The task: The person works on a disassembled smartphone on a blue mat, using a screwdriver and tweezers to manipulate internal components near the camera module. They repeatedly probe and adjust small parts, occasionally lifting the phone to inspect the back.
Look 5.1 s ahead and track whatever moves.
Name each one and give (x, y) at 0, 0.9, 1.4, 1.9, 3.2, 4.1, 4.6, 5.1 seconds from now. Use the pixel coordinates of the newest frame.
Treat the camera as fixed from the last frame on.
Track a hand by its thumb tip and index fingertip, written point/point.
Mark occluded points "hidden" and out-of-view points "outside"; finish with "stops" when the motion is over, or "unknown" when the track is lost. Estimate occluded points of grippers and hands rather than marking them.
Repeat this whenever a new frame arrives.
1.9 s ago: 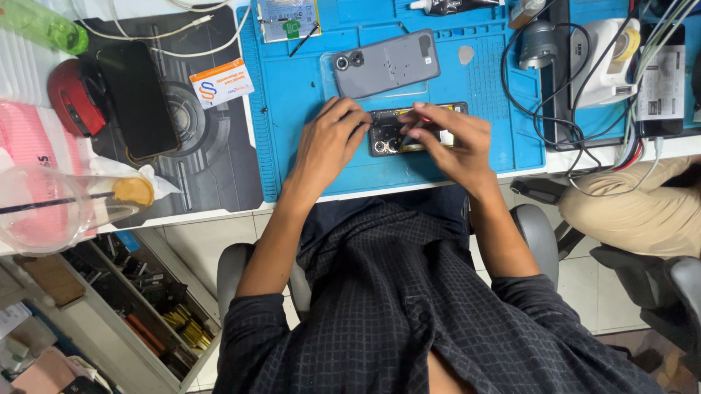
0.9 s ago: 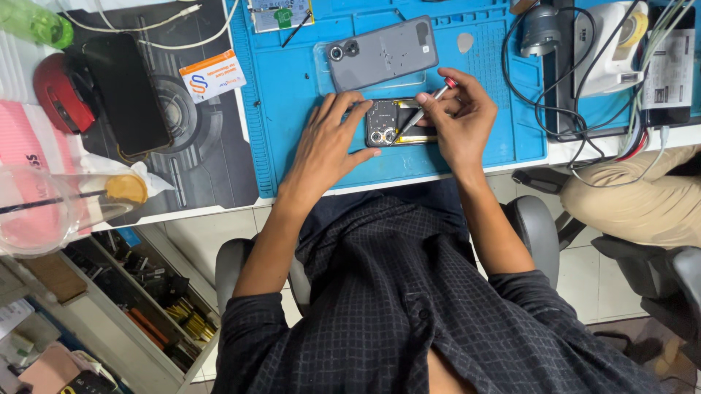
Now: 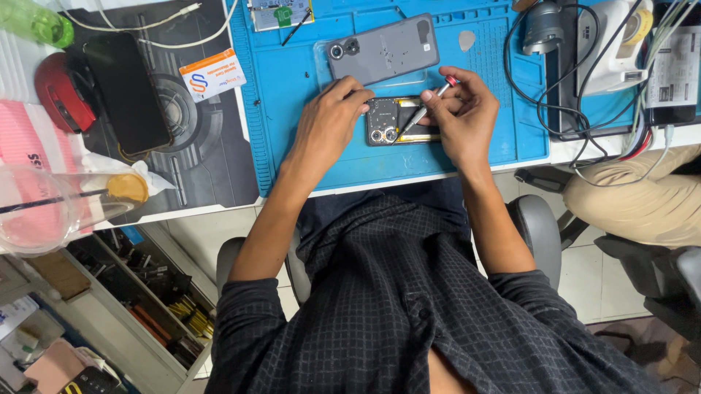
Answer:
opened black smartphone with exposed battery: (414, 120) (431, 121) (438, 119) (483, 84) (452, 70) (416, 90) (427, 82) (416, 84)
silver screwdriver with red cap: (424, 109) (498, 97) (488, 70) hidden (507, 58) (544, 62) (526, 58) (532, 63)
left hand: (364, 108)/(372, 93) (421, 155)/(405, 88) (433, 160)/(415, 85) (394, 81)/(396, 66) (400, 64)/(409, 28) (378, 82)/(385, 21) (419, 85)/(388, 21) (383, 75)/(402, 18)
right hand: (425, 93)/(439, 70) (519, 80)/(547, 53) (475, 103)/(478, 67) (488, 124)/(467, 67) (422, 111)/(476, 45) (578, 49)/(645, 21) (563, 36)/(606, 11) (566, 53)/(620, 26)

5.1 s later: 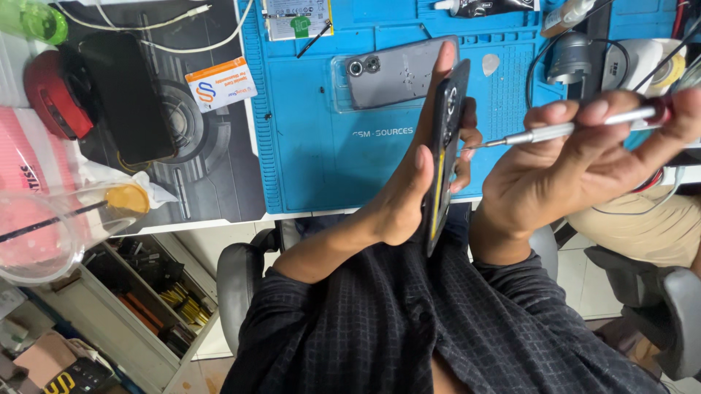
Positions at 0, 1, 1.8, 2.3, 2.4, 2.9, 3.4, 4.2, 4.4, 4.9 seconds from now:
silver screwdriver with red cap: (570, 128) (527, 172) (526, 144) (527, 145) (524, 146) (507, 143) (528, 153) (540, 137) (540, 140) (559, 131)
left hand: (414, 154)/(434, 65) (407, 129)/(450, 75) (396, 124)/(437, 62) (397, 123)/(437, 64) (396, 123)/(435, 65) (402, 127)/(440, 68) (408, 130)/(453, 73) stops
right hand: (612, 132)/(675, 105) (554, 171)/(688, 180) (567, 176)/(655, 124) (554, 184)/(636, 137) (532, 188)/(621, 142) (541, 160)/(598, 137) (548, 180)/(624, 155) (554, 156)/(661, 122) (552, 154)/(665, 117) (572, 124)/(662, 69)

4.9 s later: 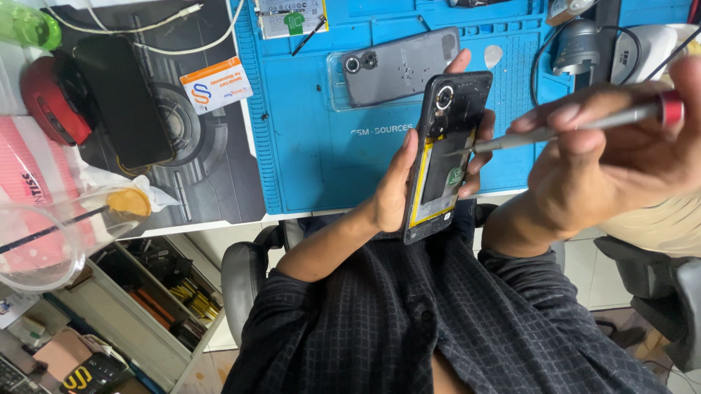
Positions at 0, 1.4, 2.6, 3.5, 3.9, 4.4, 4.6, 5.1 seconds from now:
silver screwdriver with red cap: (564, 129) (528, 79) (522, 156) (518, 140) (519, 140) (532, 134) stops
left hand: (405, 131)/(455, 69) (412, 132)/(476, 86) (402, 125)/(438, 64) (403, 124)/(441, 68) (406, 126)/(442, 69) (410, 127)/(443, 70) stops
right hand: (579, 123)/(677, 62) (551, 63)/outside (543, 186)/(611, 158) (548, 172)/(618, 132) (554, 164)/(634, 121) (573, 163)/(646, 116) (581, 165)/(657, 114) (584, 147)/(670, 124)

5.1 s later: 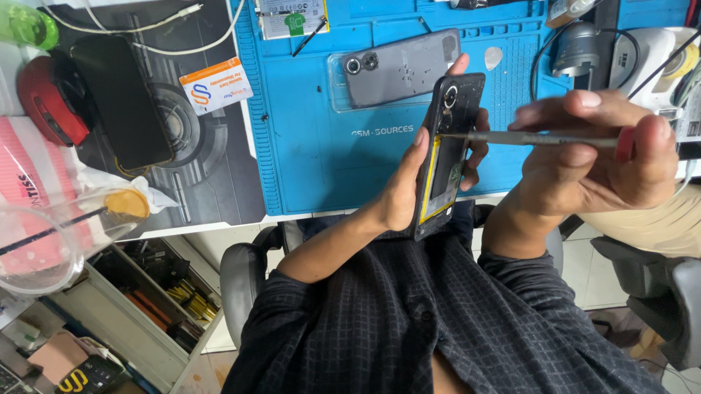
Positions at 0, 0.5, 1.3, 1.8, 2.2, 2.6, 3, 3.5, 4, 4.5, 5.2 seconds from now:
opened black smartphone with exposed battery: (447, 156) (450, 158) (448, 158) (450, 157) (449, 157) (446, 157) (445, 156) (446, 157) (440, 154) (439, 156) (471, 177)
silver screwdriver with red cap: (537, 139) (544, 139) (536, 152) (537, 147) (541, 141) (560, 125) (555, 122) (548, 120) (524, 120) (509, 130) (535, 111)
left hand: (418, 131)/(450, 72) (419, 130)/(453, 73) (416, 127)/(449, 72) (419, 127)/(451, 72) (417, 126)/(449, 71) (414, 122)/(455, 69) (406, 118)/(455, 68) (407, 120)/(457, 69) (401, 117)/(447, 69) (401, 117)/(441, 71) (457, 180)/(441, 103)
right hand: (587, 150)/(674, 128) (599, 145)/(686, 122) (567, 193)/(646, 151) (571, 171)/(668, 144) (566, 149)/(669, 134) (585, 129)/outside (576, 133)/(694, 124) (566, 134)/(673, 127) (546, 131)/(615, 121) (527, 141)/(578, 137) (545, 111)/(618, 69)

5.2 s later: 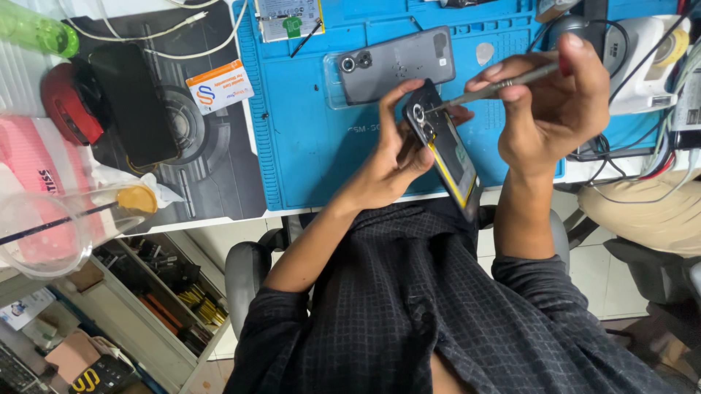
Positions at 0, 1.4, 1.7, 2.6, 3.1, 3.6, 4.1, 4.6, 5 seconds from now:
opened black smartphone with exposed battery: (445, 151) (417, 150) stops
silver screwdriver with red cap: (498, 85) (378, 160) (383, 155) (376, 152) (379, 140) (371, 151) (376, 162) (377, 159) (376, 167)
left hand: (433, 157)/(417, 88) (397, 179)/(369, 122) (388, 182)/(367, 118) (381, 180)/(365, 125) stops
right hand: (508, 86)/(565, 39) (383, 174)/(375, 155) (381, 167)/(380, 150) (376, 163)/(372, 146) (380, 161)/(375, 144) (370, 169)/(367, 145) (373, 171)/(372, 148) (379, 174)/(373, 155) (373, 177)/(370, 156)

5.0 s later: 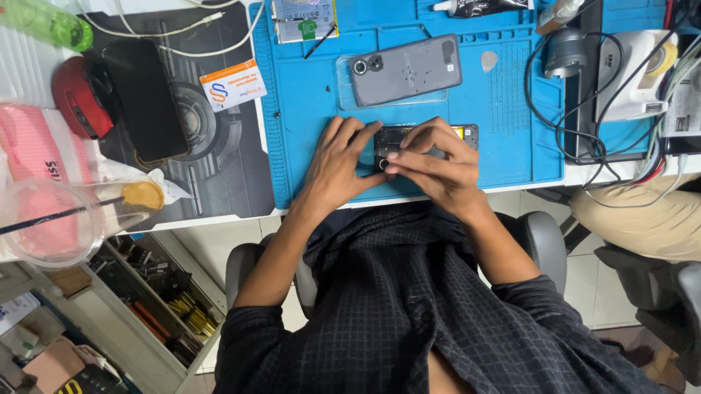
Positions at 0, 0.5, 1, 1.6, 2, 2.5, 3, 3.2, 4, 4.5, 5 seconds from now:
silver screwdriver with red cap: (392, 159) (398, 137) (430, 69) (431, 67) (426, 107) (412, 142) (413, 143) (413, 142) (413, 143) (407, 148) (395, 156)
right hand: (388, 170)/(388, 146) (402, 145)/(402, 125) (451, 59)/(451, 44) (450, 58)/(451, 41) (432, 108)/(450, 68) (418, 142)/(426, 105) (418, 142)/(426, 105) (418, 142)/(426, 105) (419, 141)/(428, 106) (414, 149)/(420, 117) (405, 162)/(401, 137)

